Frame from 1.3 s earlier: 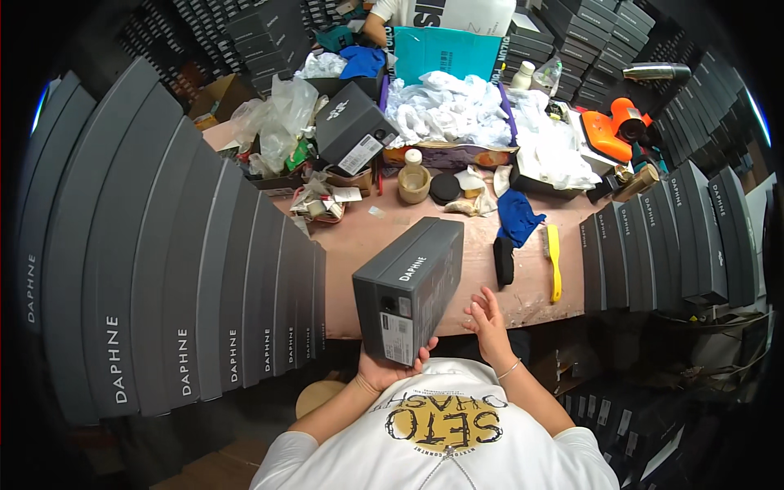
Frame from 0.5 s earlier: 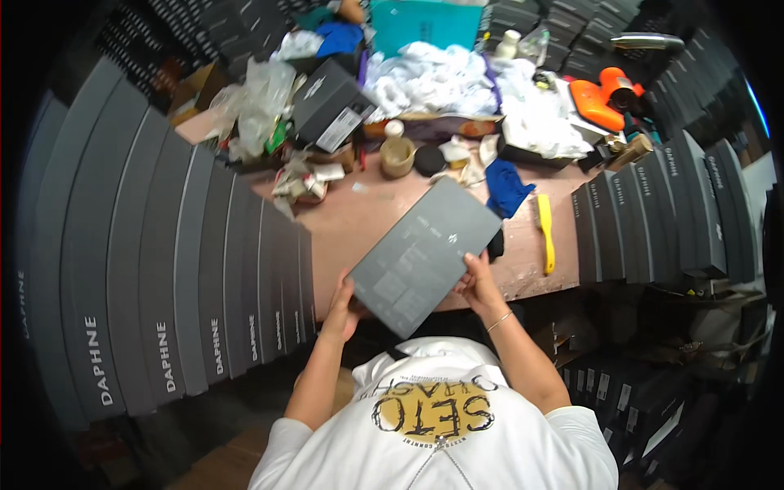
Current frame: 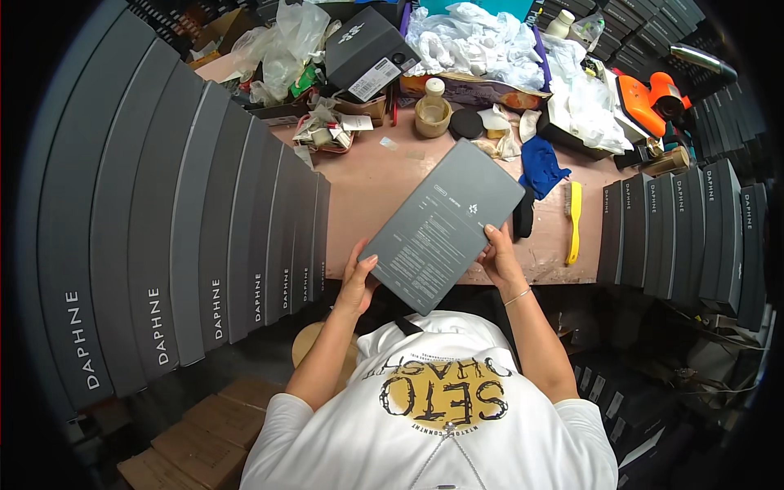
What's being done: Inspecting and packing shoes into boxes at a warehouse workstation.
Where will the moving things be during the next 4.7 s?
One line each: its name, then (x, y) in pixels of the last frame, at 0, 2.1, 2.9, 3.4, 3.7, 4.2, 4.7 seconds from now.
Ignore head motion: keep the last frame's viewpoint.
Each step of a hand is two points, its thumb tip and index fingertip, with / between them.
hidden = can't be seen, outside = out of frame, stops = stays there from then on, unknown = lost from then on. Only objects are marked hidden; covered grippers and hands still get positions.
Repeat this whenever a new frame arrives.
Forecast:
dark grey shoebox: (441, 227) (512, 223) (536, 262) (501, 454) outside outside outside
dark grey shoebox: (368, 55) (371, 49) outside (265, 488) stops
left hand: (372, 256)/(372, 238) (333, 54)/(362, 69) (337, 66)/(366, 58) (480, 359)/(445, 334) (445, 409)/(416, 398) (393, 474)/(381, 469) outside/(355, 486)
right hand: (488, 225)/(493, 209) (540, 293)/(518, 268) (536, 318)/(521, 296) (582, 289)/(564, 279) (497, 357)/(479, 347) (358, 489)/(349, 467) (326, 449)/(324, 432)

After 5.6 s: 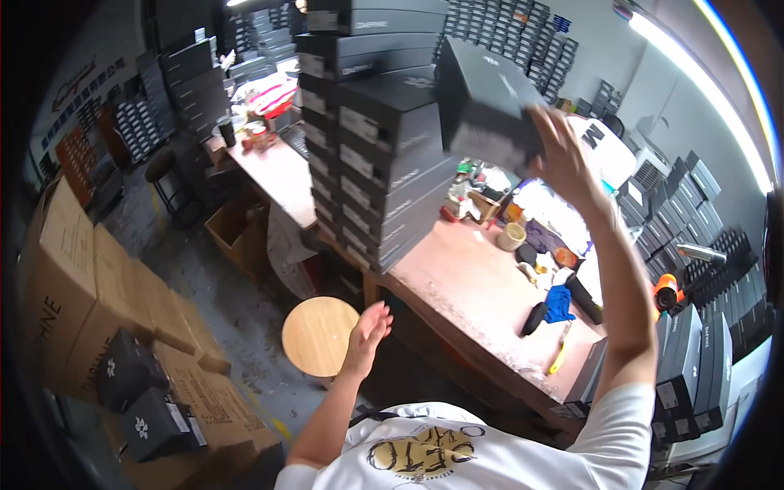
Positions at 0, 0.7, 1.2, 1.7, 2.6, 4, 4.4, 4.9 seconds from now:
grey shoebox with white interior: (490, 108) (483, 305) (500, 297) (502, 289) (502, 289) (518, 275) (503, 297) (507, 291)
grey shoebox lid: (496, 83) (491, 298) (508, 282) (451, 246) (457, 251) stops
white shoe dust bag: hidden hidden hidden hidden (535, 255) (535, 255) (535, 255) (516, 282)
white striped wrapping sheet: hidden hidden hidden (520, 259) (559, 266) stops
left hand: (376, 323)/(379, 306) (460, 305)/(453, 310) (472, 299)/(467, 303) (458, 268)/(456, 249) (476, 315)/(481, 309) (513, 266)/(499, 270) (475, 336)/(472, 332) (476, 323)/(480, 313)
right hand: (537, 164)/(527, 113) (485, 334)/(491, 333) (520, 320)/(516, 325) (495, 323)/(506, 305) (541, 342)/(557, 330) (531, 291)/(535, 278) (499, 331)/(502, 321) (509, 294)/(516, 278)

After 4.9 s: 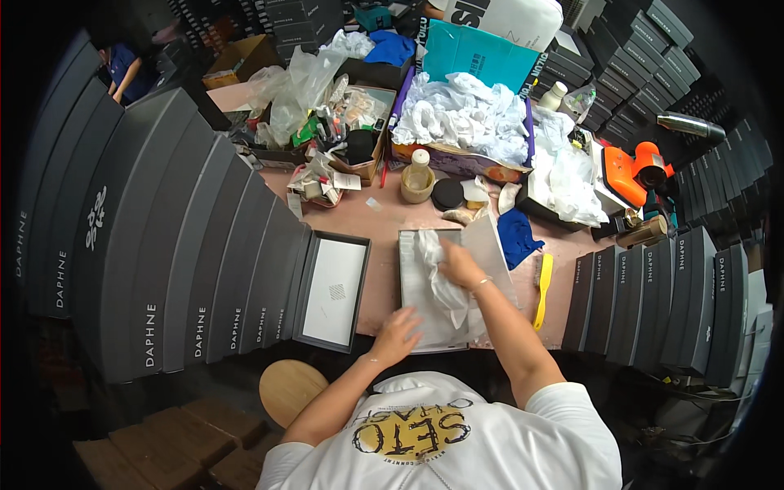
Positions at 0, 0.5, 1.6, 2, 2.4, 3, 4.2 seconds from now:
beige clear-heeled sandal: hidden hidden (435, 308) (441, 288) (424, 311) (435, 325) (557, 309)
white shoe dust bag: (441, 276) (418, 310) (348, 295) (340, 252) stops
left hand: (417, 334)/(416, 316) (373, 319)/(393, 308) (280, 281)/(291, 283) (377, 288)/(362, 261) (395, 301)/(392, 275) (392, 293)/(403, 296) (406, 366)/(406, 358)
right hand: (445, 263)/(445, 235) (425, 313)/(440, 280) (447, 307)/(442, 290) (459, 307)/(463, 284) (442, 327)/(444, 304) (470, 332)/(438, 334) (361, 312)/(355, 292)

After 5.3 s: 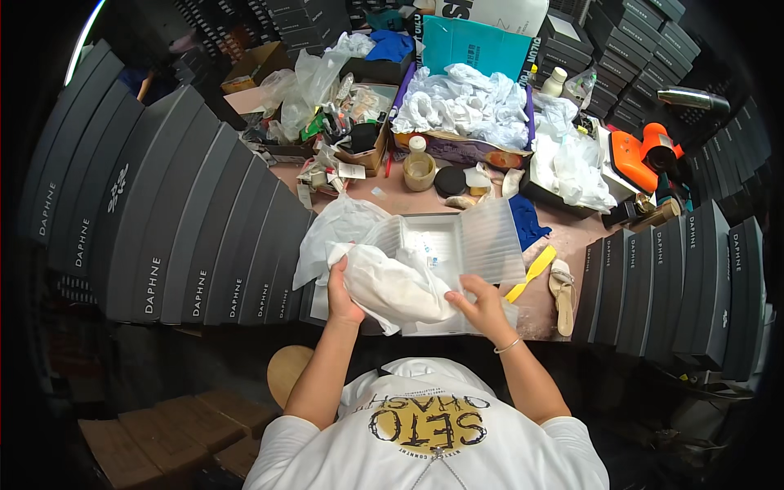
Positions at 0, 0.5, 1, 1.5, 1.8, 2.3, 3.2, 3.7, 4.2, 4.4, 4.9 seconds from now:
beige clear-heeled sandal: hidden hidden hidden hidden (443, 312) (479, 288) (442, 296) (439, 290) (446, 297) (448, 299) (441, 293)
white shoe dust bag: (392, 288) (402, 297) (404, 311) (418, 297) (381, 262) (470, 270) stops
left hand: (341, 258)/(354, 244) (328, 270)/(340, 250) (345, 271)/(355, 260) (366, 316)/(372, 309) (322, 226)/(335, 218) (438, 313)/(433, 296) (431, 306)/(434, 301) (419, 306)/(422, 298) (423, 316)/(428, 308) (427, 319)/(430, 310) (420, 314)/(424, 308)
right hand: (451, 292)/(458, 283) (493, 277)/(490, 278) (419, 339)/(419, 331) (415, 314)/(412, 300) (478, 336)/(466, 328) (504, 315)/(478, 304) (478, 322)/(446, 318) (472, 317)/(443, 310) (480, 330)/(449, 320) (481, 331)/(448, 322) (476, 313)/(442, 309)

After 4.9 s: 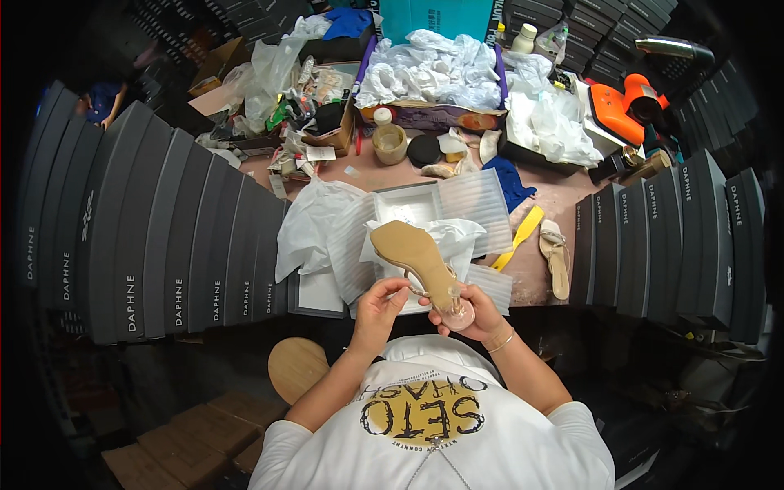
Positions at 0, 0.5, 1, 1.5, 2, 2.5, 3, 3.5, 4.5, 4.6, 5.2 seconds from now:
beige clear-heeled sandal: (423, 267) (419, 265) (374, 268) (388, 257) (525, 280) (489, 278) (452, 275) hidden hidden hidden hidden
white shoe dust bag: (441, 243) (441, 243) (441, 243) (441, 243) (441, 243) (408, 222) (421, 235) (408, 258) (349, 247) (327, 247) (394, 247)
left hand: (403, 292)/(407, 284) (384, 282)/(377, 261) (366, 270)/(390, 259) (397, 288)/(392, 262) (367, 250)/(391, 235) (362, 208)/(356, 204) (387, 268)/(381, 239) (400, 290)/(410, 276) (350, 268)/(341, 255) (351, 269)/(336, 254) (376, 317)/(382, 324)
right hand: (461, 285)/(426, 284) (440, 292)/(422, 280) (435, 304)/(432, 294) (401, 325)/(419, 258) (550, 314)/(520, 284) (535, 319)/(492, 286) (465, 309)/(455, 281) (426, 284)/(423, 269) (380, 312)/(376, 284) (389, 308)/(387, 278) (409, 281)/(410, 258)

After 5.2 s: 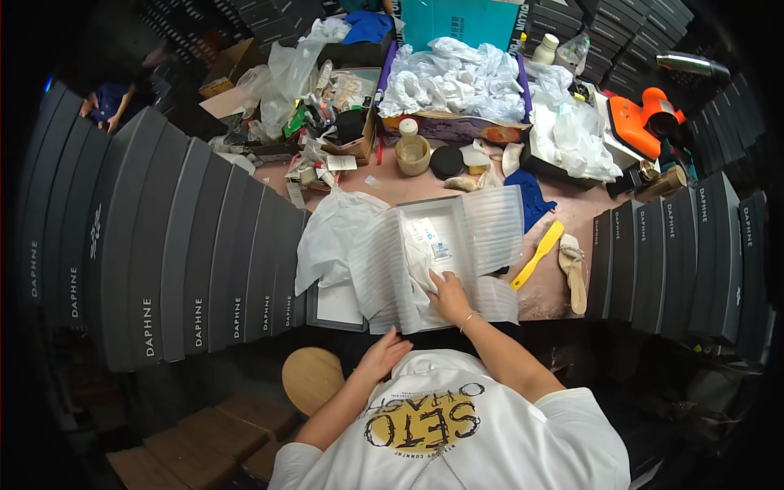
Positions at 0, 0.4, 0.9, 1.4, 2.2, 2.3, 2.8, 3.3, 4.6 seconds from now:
beige clear-heeled sandal: (572, 272) (572, 272) (572, 272) (572, 272) (572, 272) (570, 265) (589, 266) (476, 269) (413, 295)
white shoe dust bag: (333, 235) (333, 235) (333, 235) (333, 235) (333, 235) (333, 235) (333, 235) (361, 229) (360, 258)
left hand: (396, 330)/(402, 336) (387, 328)/(395, 334) (391, 313)/(397, 320) (386, 318)/(396, 331) (420, 276)/(427, 270) (436, 266)/(440, 267) (427, 248)/(424, 227) (380, 243)/(374, 253) (379, 317)/(396, 279)
right hand: (429, 293)/(431, 270) (428, 297)/(426, 271) (425, 295)/(426, 270) (422, 295)/(423, 270) (523, 280)/(528, 264) (563, 275)/(578, 255) (577, 281)/(590, 259) (504, 271)/(475, 249) (418, 290)/(396, 285)

